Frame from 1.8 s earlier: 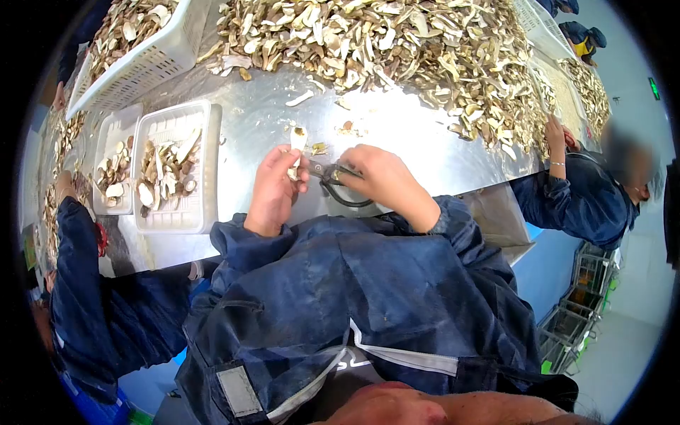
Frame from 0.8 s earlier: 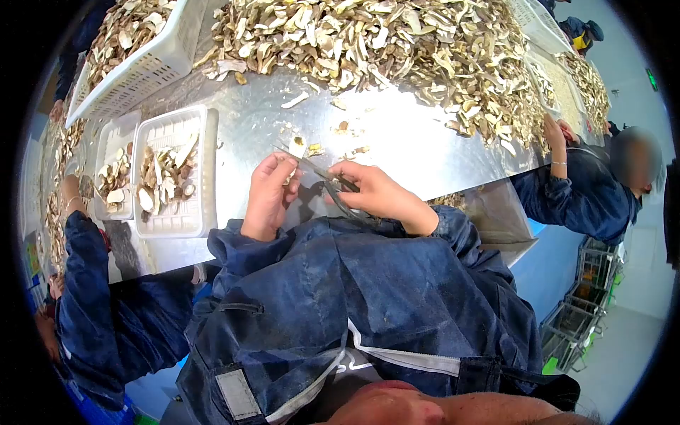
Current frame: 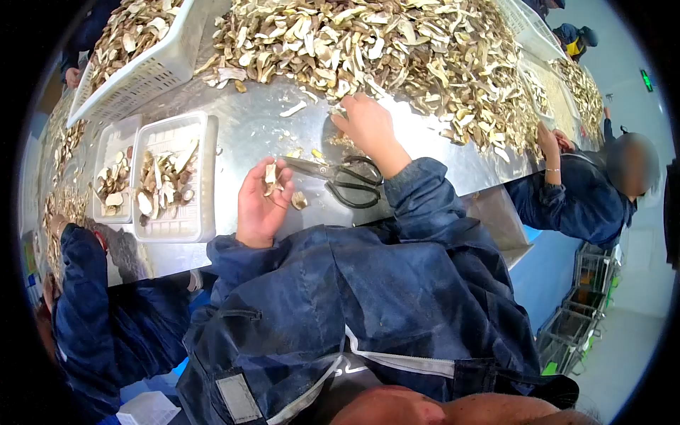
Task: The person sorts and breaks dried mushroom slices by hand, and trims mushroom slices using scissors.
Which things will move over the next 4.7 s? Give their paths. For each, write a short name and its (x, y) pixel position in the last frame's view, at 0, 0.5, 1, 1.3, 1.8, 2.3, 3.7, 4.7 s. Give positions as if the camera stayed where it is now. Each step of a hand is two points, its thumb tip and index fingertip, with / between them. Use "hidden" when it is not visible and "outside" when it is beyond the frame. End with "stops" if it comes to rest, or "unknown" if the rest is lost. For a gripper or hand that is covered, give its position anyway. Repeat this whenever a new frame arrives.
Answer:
thin curved white mushroom slice: (293, 108) (288, 111) (292, 135) (278, 149) (293, 180) (276, 185) hidden hidden
left hand: (259, 165)/(270, 160) (252, 161)/(268, 156) (263, 157)/(272, 154) (273, 149)/(284, 149) (289, 168)/(299, 172) (274, 168)/(283, 172) (260, 155)/(253, 136) (276, 150)/(300, 146)
right hand: (337, 114)/(349, 111) (296, 113)/(297, 110) (296, 135)/(300, 131) (282, 158)/(285, 146) (289, 160)/(290, 165) (298, 147)/(299, 146) (343, 129)/(343, 114) (313, 142)/(320, 143)

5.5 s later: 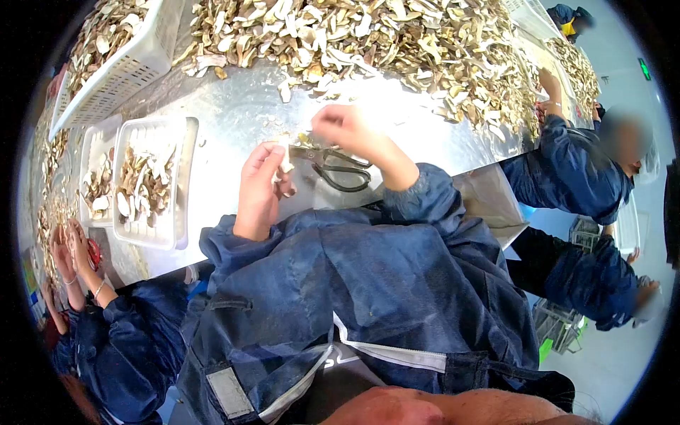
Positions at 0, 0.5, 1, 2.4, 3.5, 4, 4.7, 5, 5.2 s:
small bunch of mushroom slices: (285, 164) (281, 166) (285, 179) (280, 170) stops
small brown-edged mushroom slice: hidden (325, 106) (293, 147) hidden hidden hidden hidden hidden hidden
pale mushroom slice: hidden hidden hidden hidden (317, 85) (314, 99) (286, 153) stops
left hand: (278, 147)/(286, 150) (268, 144)/(287, 136) (284, 149)/(297, 139) (263, 146)/(282, 139) (275, 150)/(289, 139) (265, 147)/(278, 139) (281, 149)/(286, 145) (270, 149)/(283, 148) (270, 149)/(280, 148)
right hand: (316, 128)/(314, 126) (330, 114)/(330, 118) (304, 151)/(299, 139) (305, 99)/(315, 91) (322, 89)/(331, 84) (324, 105)/(320, 98) (293, 154)/(296, 154) (307, 133)/(306, 132) (315, 102)/(316, 98)

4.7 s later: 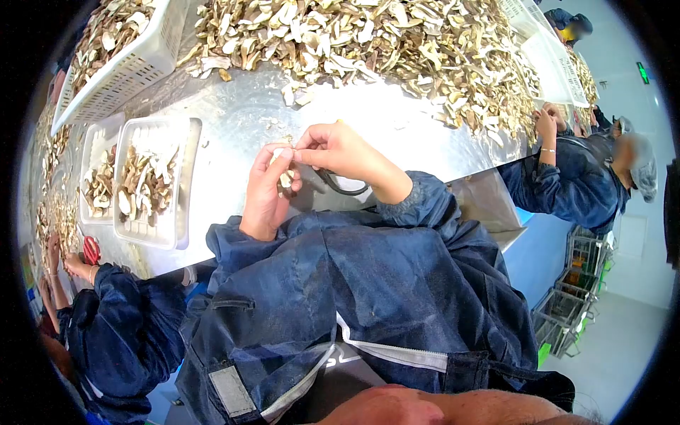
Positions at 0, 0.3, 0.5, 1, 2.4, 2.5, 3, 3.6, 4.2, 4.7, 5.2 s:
small bunch of mushroom slices: (286, 175) (281, 176) (281, 176) (274, 167) hidden hidden hidden hidden hidden hidden hidden
small white mushroom slice: hidden hidden hidden hidden hidden hidden (307, 130) (305, 151) (309, 149) (308, 150) (303, 148)
left hand: (285, 150)/(290, 148) (274, 151)/(286, 150) (274, 151)/(283, 150) (257, 142)/(273, 135) (117, 172)/(105, 168) (131, 171)/(111, 166) (286, 142)/(278, 113) (309, 153)/(311, 155) (305, 152)/(308, 159) (302, 148)/(307, 160) (298, 147)/(305, 157)
right hand: (297, 156)/(299, 156) (310, 136)/(309, 135) (318, 106)/(319, 102) (281, 133)/(283, 131) (357, 76)/(360, 66) (348, 72)/(352, 61) (318, 128)/(317, 140) (313, 144)/(313, 148) (311, 146)/(311, 152) (313, 139)/(310, 150) (308, 149)/(307, 152)

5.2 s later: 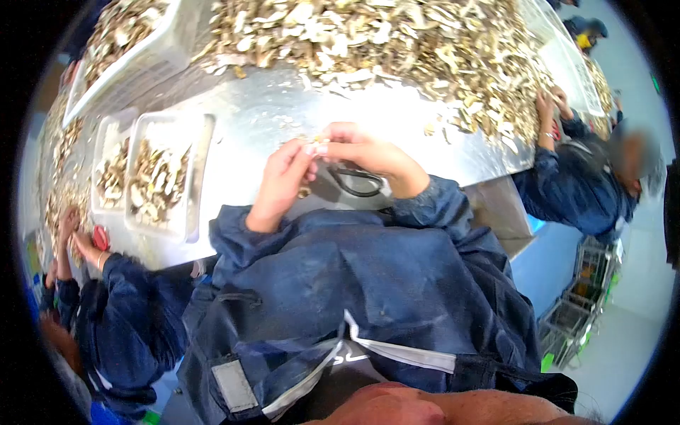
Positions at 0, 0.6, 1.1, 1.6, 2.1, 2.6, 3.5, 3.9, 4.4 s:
black-handled scissors: (348, 178) (348, 178) (348, 178) (348, 178) (338, 164) (347, 157) (354, 170) (406, 139) (410, 143)
small white mushroom slice: (316, 149) (286, 142) (263, 139) (282, 138) (238, 139) (277, 144) hidden hidden hidden
left hand: (311, 148)/(318, 158) (288, 144)/(297, 140) (266, 142)/(269, 139) (280, 142)/(283, 139) (241, 143)/(245, 147) (280, 151)/(281, 154) (287, 157)/(289, 157) (246, 122)/(238, 103) (363, 91)/(357, 85)
right hand: (320, 150)/(320, 154) (339, 95)/(348, 90) (317, 125)/(321, 123) (296, 150)/(299, 149) (366, 174)/(359, 157) (347, 183)/(346, 146) (362, 189)/(360, 167) (403, 149)/(398, 137) (410, 155)/(403, 141)

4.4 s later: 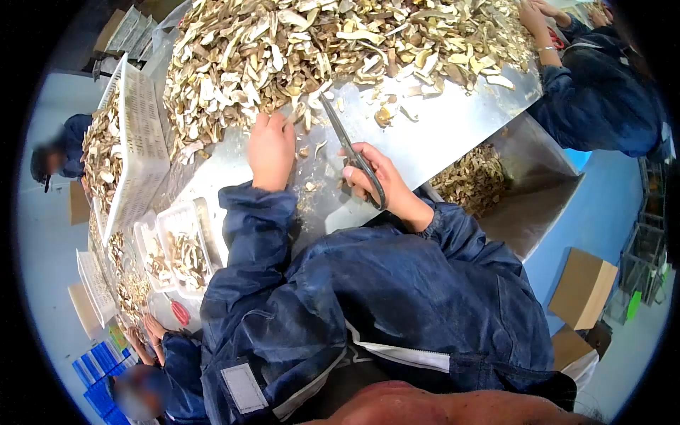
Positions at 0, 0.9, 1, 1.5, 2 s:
black-handled scissors: (350, 153) (339, 197) (341, 198) (367, 159) (366, 157)
narrow mushroom slice: hidden (303, 160) (305, 160) (302, 151) (299, 142)
left hand: (288, 124)/(282, 122) (301, 177)/(305, 182) (305, 177)/(309, 183) (295, 138)/(294, 139) (291, 144)/(304, 132)
right hand: (345, 171)/(340, 156) (336, 213)/(343, 195) (337, 213)/(348, 201) (371, 153)/(355, 162) (371, 151)/(352, 162)

